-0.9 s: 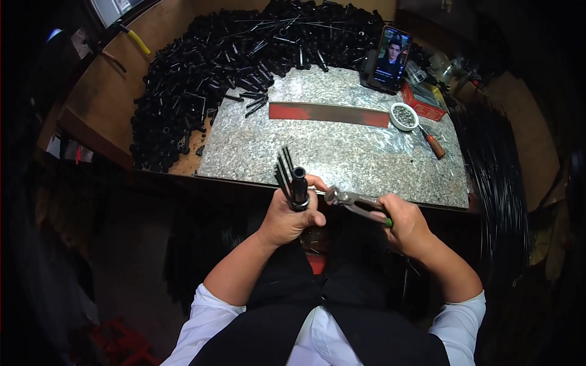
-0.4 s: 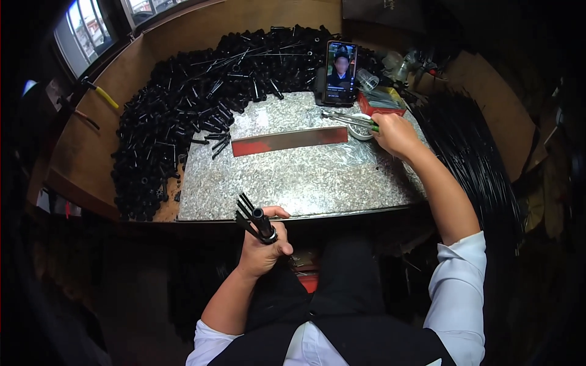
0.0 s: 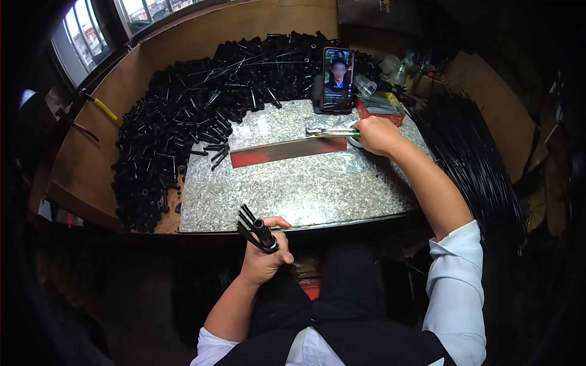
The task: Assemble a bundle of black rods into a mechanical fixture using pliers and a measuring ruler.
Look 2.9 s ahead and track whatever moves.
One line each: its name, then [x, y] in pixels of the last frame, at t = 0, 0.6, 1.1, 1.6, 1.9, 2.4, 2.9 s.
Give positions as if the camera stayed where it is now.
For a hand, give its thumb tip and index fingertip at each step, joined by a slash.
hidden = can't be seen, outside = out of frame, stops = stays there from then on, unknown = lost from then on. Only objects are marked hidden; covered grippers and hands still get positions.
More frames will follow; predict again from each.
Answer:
bundle of black rods with tubular fixture: [259, 232] [255, 228] [243, 235] [239, 237] [240, 236] [240, 237] [240, 246]
metal pliers with green handles: [335, 132] [328, 125] [268, 231] [263, 238] [262, 238] [280, 234] [289, 237]
left hand: [294, 257]/[286, 226] [290, 253]/[282, 222] [272, 261]/[268, 220] [267, 262]/[264, 220] [267, 262]/[266, 221] [266, 263]/[266, 219] [269, 273]/[270, 221]
right hand: [364, 136]/[362, 133] [353, 141]/[354, 142] [270, 245]/[270, 238] [269, 248]/[268, 239] [269, 249]/[268, 238] [271, 241]/[274, 234] [279, 230]/[281, 218]

